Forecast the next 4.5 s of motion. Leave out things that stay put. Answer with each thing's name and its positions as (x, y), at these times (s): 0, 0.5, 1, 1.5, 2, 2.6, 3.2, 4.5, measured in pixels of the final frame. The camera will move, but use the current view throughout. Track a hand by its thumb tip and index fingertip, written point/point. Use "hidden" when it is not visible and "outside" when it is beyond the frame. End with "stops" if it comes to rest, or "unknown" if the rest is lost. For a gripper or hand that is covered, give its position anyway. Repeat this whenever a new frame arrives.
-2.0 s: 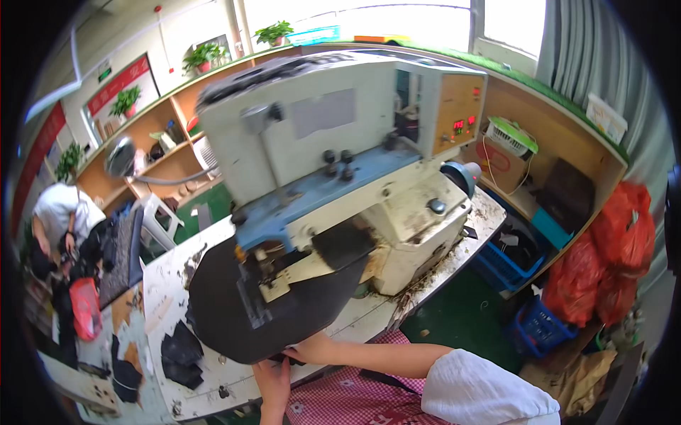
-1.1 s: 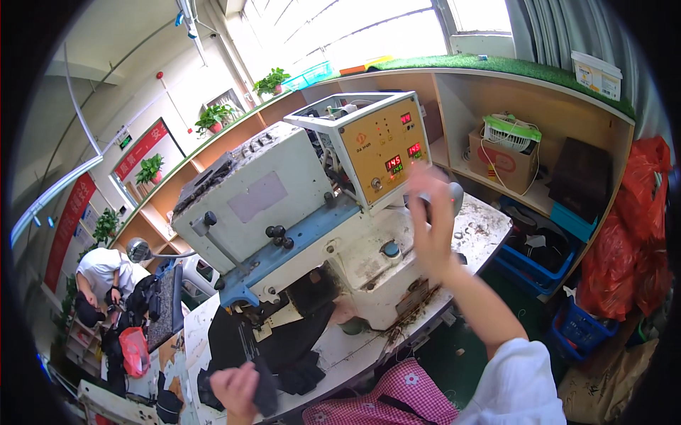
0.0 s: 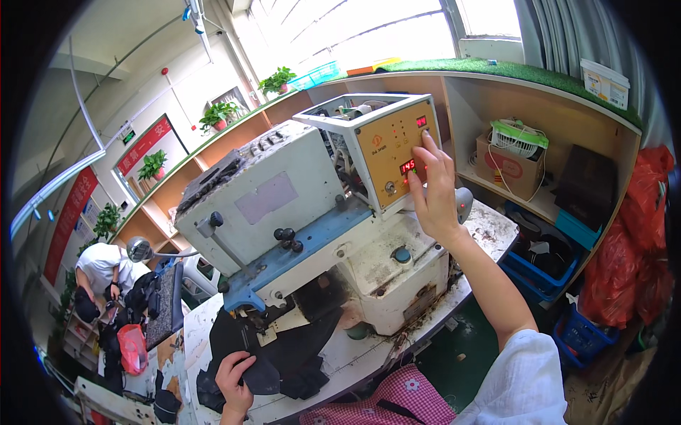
black leather piece: (260, 374) (263, 374) (269, 376) (273, 366) (285, 353) (270, 351) (239, 376) (264, 383)
small metal hand tool: hidden hidden hidden hidden hidden hidden (416, 328) (264, 352)
left hand: (250, 373)/(250, 360) (254, 371)/(253, 358) (261, 371)/(258, 358) (255, 370)/(262, 346) (264, 368)/(268, 339) (248, 363)/(249, 338) (244, 369)/(240, 350) (259, 378)/(255, 354)
right hand: (414, 170)/(418, 147) (421, 163)/(422, 141) (430, 161)/(429, 140) (305, 378)/(276, 351) (313, 352)/(280, 343) (309, 365)/(283, 358) (410, 355)/(395, 348) (275, 348)/(281, 340)

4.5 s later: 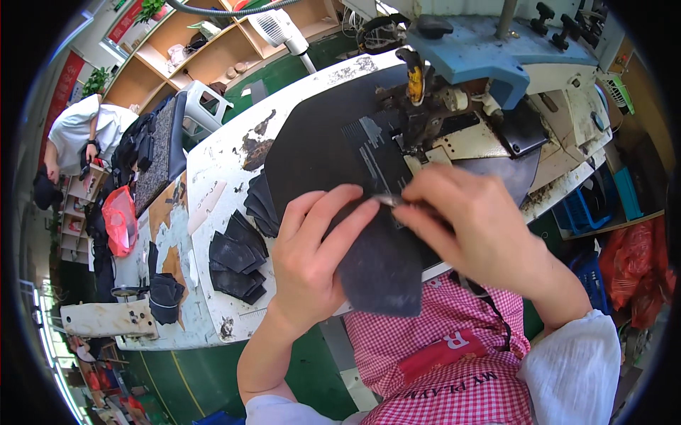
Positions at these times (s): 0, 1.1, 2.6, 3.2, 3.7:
black leather piece: (378, 260) (420, 222) (419, 202) (404, 183) (388, 156)
left hand: (360, 250)/(370, 204) (368, 234)/(393, 172) (383, 244)/(399, 173) (374, 236)/(405, 178) (363, 203)/(396, 164)
right hand: (417, 193)/(435, 180) (484, 241)/(484, 228) (464, 209)/(436, 187) (450, 209)/(437, 190) (449, 206)/(438, 190)

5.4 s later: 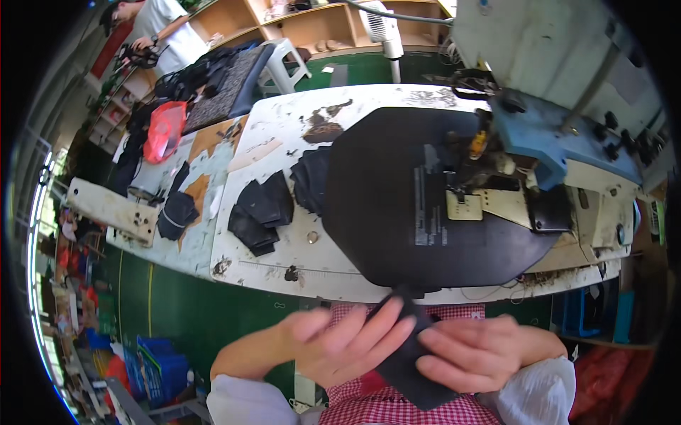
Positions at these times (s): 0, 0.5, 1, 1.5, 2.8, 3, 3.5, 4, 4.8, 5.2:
black leather piece: (413, 356) (462, 251) (460, 252) (460, 241) (448, 186) (451, 178) (441, 158) (426, 131) (261, 196) (261, 196)
black leather piece: hidden hidden hidden hidden hidden hidden hidden hidden (401, 368) (464, 245)
left hand: (376, 321)/(399, 296) (402, 234)/(446, 197) (407, 239)/(450, 199) (411, 242)/(448, 199) (412, 209)/(452, 192) (409, 201)/(451, 185) (415, 194)/(443, 166) (405, 157)/(421, 134) (389, 323)/(406, 316) (408, 232)/(444, 202)
right hand: (438, 339)/(418, 333) (474, 265)/(464, 225) (476, 265)/(464, 225) (481, 263)/(465, 220) (467, 251)/(472, 223) (466, 250)/(470, 224) (468, 254)/(472, 231) (402, 294)/(400, 272) (424, 365)/(410, 368) (480, 259)/(464, 225)

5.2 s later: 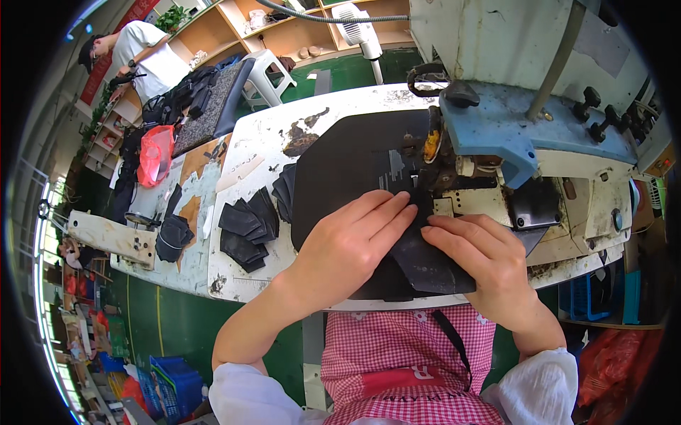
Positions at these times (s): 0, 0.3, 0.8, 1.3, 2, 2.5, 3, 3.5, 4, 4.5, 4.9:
black leather piece: (426, 253) (428, 253) (425, 239) (410, 212) (405, 179) (395, 155) (234, 215) (242, 219) stops
black leather piece: hidden hidden hidden hidden hidden hidden hidden (402, 348) (427, 251) stops
left hand: (377, 241)/(408, 208) (378, 240)/(413, 204) (381, 252)/(410, 200) (372, 240)/(411, 202) (376, 200)/(417, 172) (377, 189)/(401, 157) (236, 228)/(234, 200) (403, 338)/(418, 316) (374, 253)/(408, 214) stops
right hand: (454, 261)/(429, 229) (457, 261)/(436, 228) (461, 258)/(433, 221) (448, 253)/(436, 224) (396, 336)/(384, 321) (396, 305)/(390, 283) (398, 303)/(390, 283) (432, 340)/(413, 340) (456, 263)/(429, 232) (454, 267)/(429, 233) (453, 271)/(429, 233)

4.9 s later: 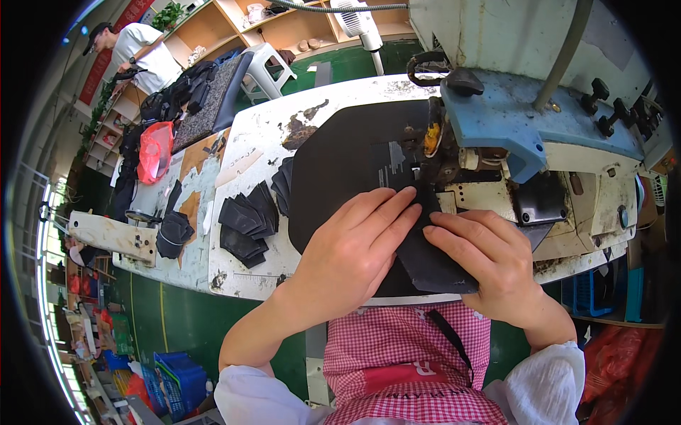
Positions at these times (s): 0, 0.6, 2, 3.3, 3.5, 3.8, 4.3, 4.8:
black leather piece: (430, 252) (426, 233) (413, 169) (240, 214) stops
black leather piece: hidden hidden hidden hidden (391, 264) (427, 243) (430, 251) (425, 236)
left hand: (376, 248)/(413, 207) (377, 244)/(411, 195) (375, 198)/(413, 175) (394, 306)/(398, 283) (398, 341)/(415, 326) (378, 250)/(408, 205) (377, 239)/(417, 203) (378, 246)/(413, 198)
right hand: (456, 268)/(432, 229) (459, 265)/(434, 220) (397, 330)/(386, 312) (408, 303)/(398, 291) (434, 298)/(417, 280) (457, 258)/(434, 230) stops

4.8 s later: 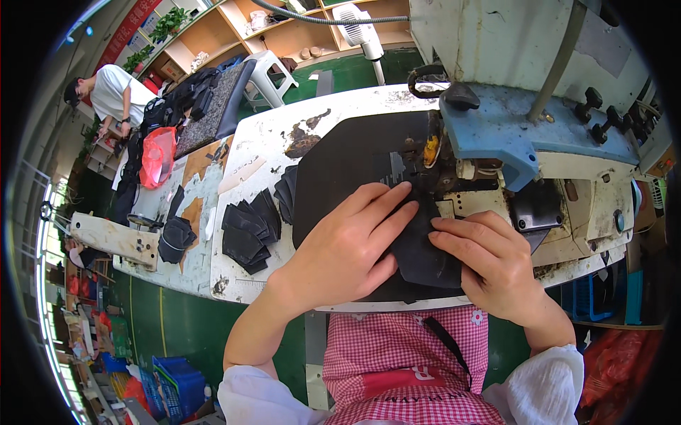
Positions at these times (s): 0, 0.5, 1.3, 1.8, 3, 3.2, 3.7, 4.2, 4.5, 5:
black leather piece: (425, 242) (415, 217) (408, 182) (400, 161) (244, 224) stops
black leather piece: hidden hidden hidden hidden (406, 327) (462, 245) (431, 252) (426, 258) (429, 253) (429, 245)
left hand: (379, 252)/(413, 205) (375, 246)/(416, 215) (371, 204)/(413, 184) (380, 192)/(401, 166) (396, 301)/(398, 285) (405, 325)/(418, 314) (379, 251)/(415, 218) unknown
right hand: (460, 262)/(437, 234) (451, 256)/(439, 234) (443, 255)/(439, 236) (447, 251)/(444, 235) (434, 319)/(431, 309) (468, 295)/(477, 275) (454, 267)/(431, 237) (456, 268)/(431, 234) (459, 267)/(436, 235) (460, 268)/(434, 227)

